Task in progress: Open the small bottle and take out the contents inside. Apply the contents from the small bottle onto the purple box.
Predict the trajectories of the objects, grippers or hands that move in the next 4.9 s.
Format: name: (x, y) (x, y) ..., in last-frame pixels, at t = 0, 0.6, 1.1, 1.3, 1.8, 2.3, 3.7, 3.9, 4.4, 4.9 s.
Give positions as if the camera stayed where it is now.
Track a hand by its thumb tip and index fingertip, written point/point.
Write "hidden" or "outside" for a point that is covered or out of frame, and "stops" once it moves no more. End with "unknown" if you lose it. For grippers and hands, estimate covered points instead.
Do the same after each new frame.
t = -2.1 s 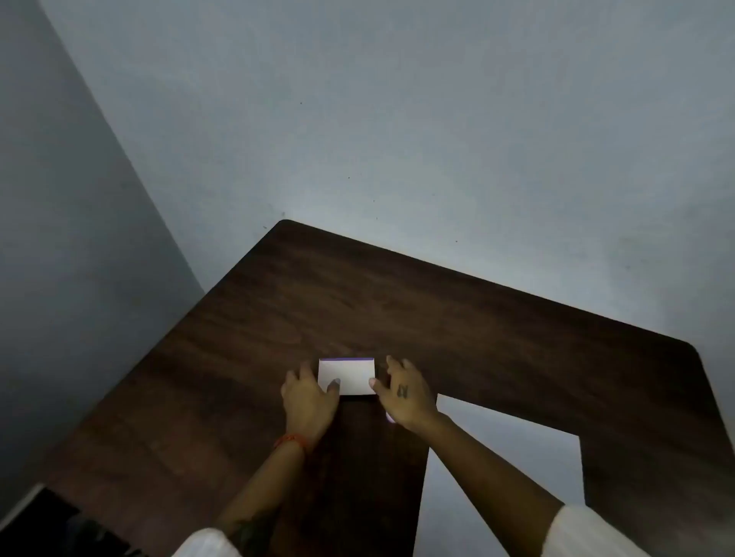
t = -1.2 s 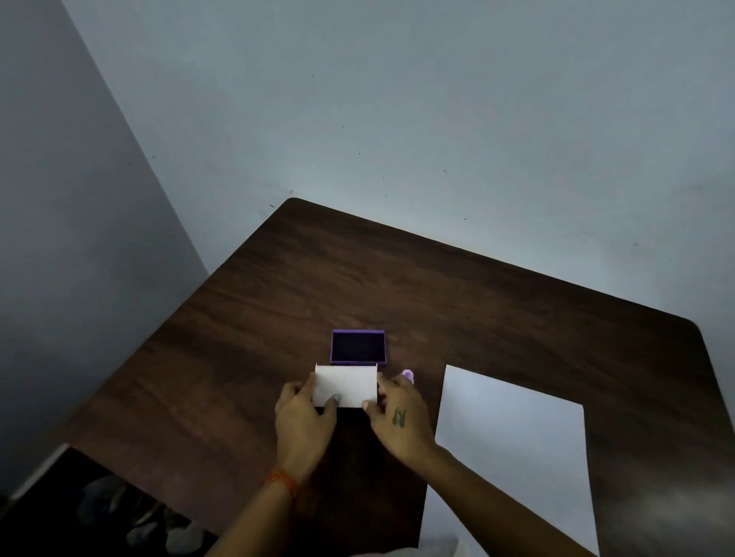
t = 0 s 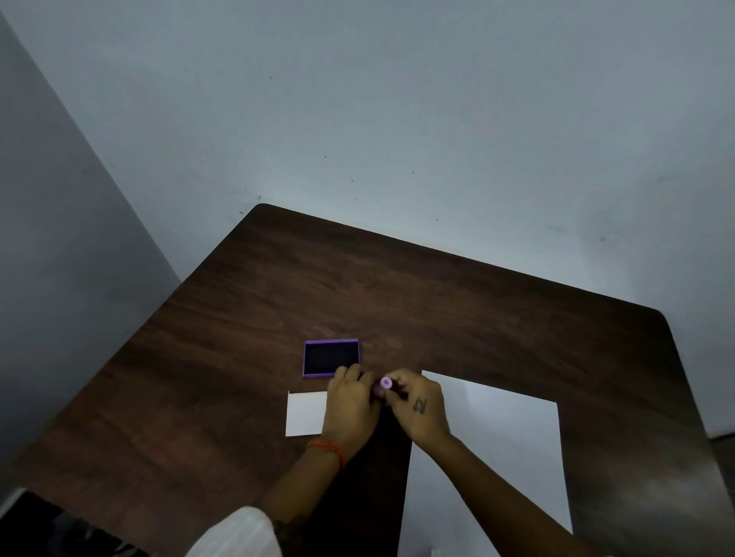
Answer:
small lilac bottle-shaped stamp: (386, 382) (395, 391) (400, 392) (396, 393) (401, 386) (410, 377) (365, 360) (337, 358) (326, 367) (326, 363)
left hand: (379, 384)/(380, 372) (394, 401)/(388, 383) (392, 401)/(388, 383) (394, 400)/(389, 382) (392, 398)/(388, 378) (393, 401)/(394, 388) (335, 381)/(317, 339) stops
right hand: (378, 379)/(378, 384) (395, 383)/(390, 376) (390, 382)/(392, 373) (393, 380)/(391, 378) (397, 379)/(393, 373) (413, 386)/(403, 371) (368, 368)/(365, 354) (338, 357)/(339, 359) (332, 366)/(329, 357) (335, 360)/(332, 362)

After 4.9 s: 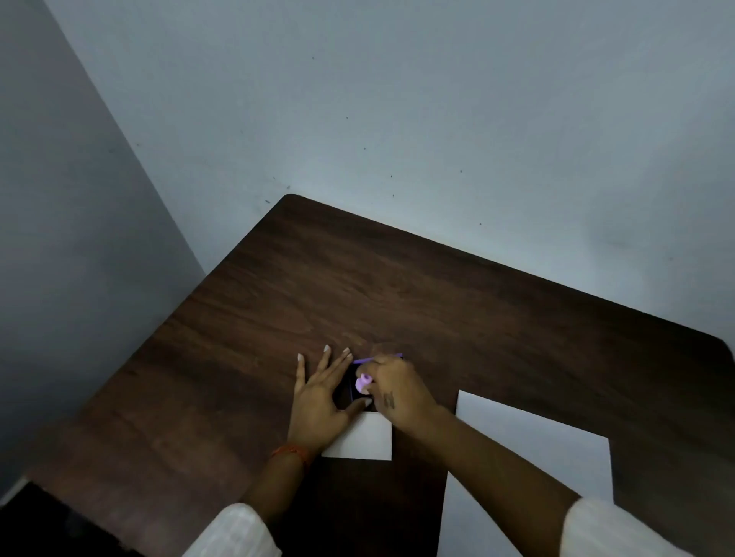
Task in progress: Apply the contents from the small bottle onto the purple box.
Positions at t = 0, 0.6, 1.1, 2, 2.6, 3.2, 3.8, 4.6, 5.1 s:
small lilac bottle-shaped stamp: (364, 384) (378, 380) (378, 375) (374, 381) (385, 378) (395, 374) (397, 369) (396, 382) (401, 376)
right hand: (368, 374)/(364, 375) (381, 375)/(374, 363) (381, 375)/(373, 356) (377, 386)/(373, 362) (388, 380)/(381, 354) (401, 380)/(395, 360) (398, 369)/(396, 357) (400, 392)/(395, 368) (406, 375)/(403, 378)

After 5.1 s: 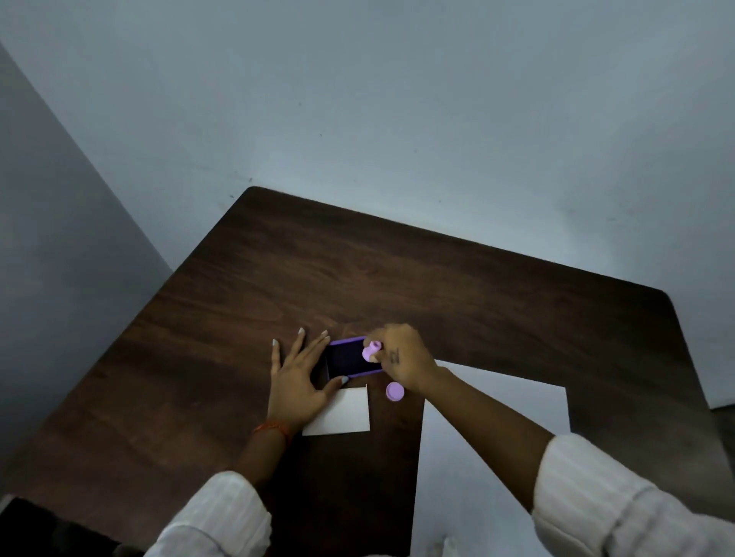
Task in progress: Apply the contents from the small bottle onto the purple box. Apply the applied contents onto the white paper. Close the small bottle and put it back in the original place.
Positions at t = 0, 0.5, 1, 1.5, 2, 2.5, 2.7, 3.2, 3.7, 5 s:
small lilac bottle-shaped stamp: (372, 350) (465, 369) (484, 374) (444, 365) (436, 369) (435, 369) (434, 370) (478, 368) (467, 409) (423, 402)
left hand: (346, 373)/(329, 331) (360, 363)/(332, 320) (435, 398)/(432, 350) (435, 402)/(430, 356) (436, 402)/(427, 350) (436, 405)/(427, 354) (435, 404)/(427, 354) (411, 406)/(402, 350) (397, 401)/(393, 375) (411, 410)/(412, 395)
right hand: (377, 349)/(375, 352) (466, 376)/(454, 366) (476, 370)/(480, 367) (439, 365)/(446, 352) (432, 373)/(440, 351) (430, 371)/(435, 352) (432, 372)/(436, 352) (476, 369)/(467, 366) (468, 411)/(457, 405) (408, 394)/(410, 397)

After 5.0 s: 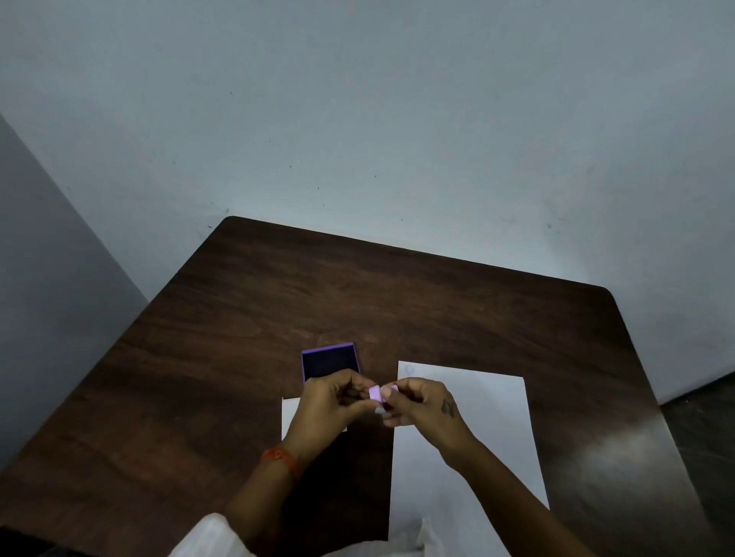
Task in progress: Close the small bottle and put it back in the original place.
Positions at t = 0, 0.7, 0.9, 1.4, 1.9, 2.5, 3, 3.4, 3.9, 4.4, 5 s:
white ink pad lid: (292, 415) (292, 415) (292, 415) (292, 415) (292, 415) (312, 414) (317, 368) (327, 368) (332, 374) stops
small lilac bottle-shaped stamp: (388, 392) (386, 391) (386, 390) (382, 380) (372, 385) stops
left hand: (379, 402)/(379, 388) (378, 402)/(376, 389) (376, 402)/(374, 388) (373, 401)/(368, 367) (339, 408)/(333, 372) (301, 413)/(274, 395) (306, 375)/(285, 356) (322, 379)/(303, 362) (323, 390)/(304, 368) (324, 387)/(307, 365) (318, 385)/(309, 365)
right hand: (374, 386)/(377, 389) (381, 385)/(381, 386) (378, 389)/(379, 386) (369, 382)/(373, 377) (369, 379)/(370, 386) (332, 417)/(347, 398) (345, 372)/(352, 352) (351, 367)/(356, 358) (355, 374)/(359, 366) (358, 369)/(363, 363) (359, 369)/(363, 366)

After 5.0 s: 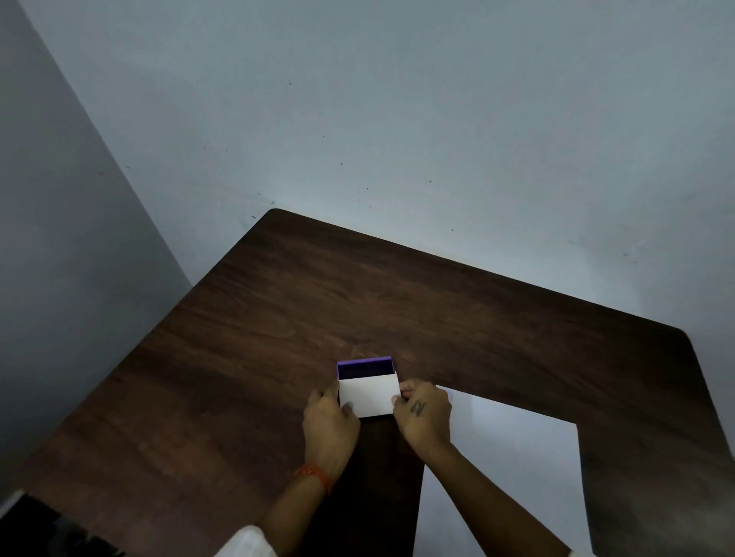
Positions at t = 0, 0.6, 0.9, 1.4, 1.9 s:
white ink pad lid: (370, 395) (368, 385) (367, 381) stops
left hand: (348, 401)/(341, 377) (344, 389)/(336, 377) (343, 383)/(333, 377) (343, 376)/(335, 377) (342, 365)/(336, 390)
right hand: (393, 390)/(397, 386) (394, 386)/(397, 386) (394, 381)/(398, 385) (393, 370)/(401, 379) (390, 367)/(403, 380)

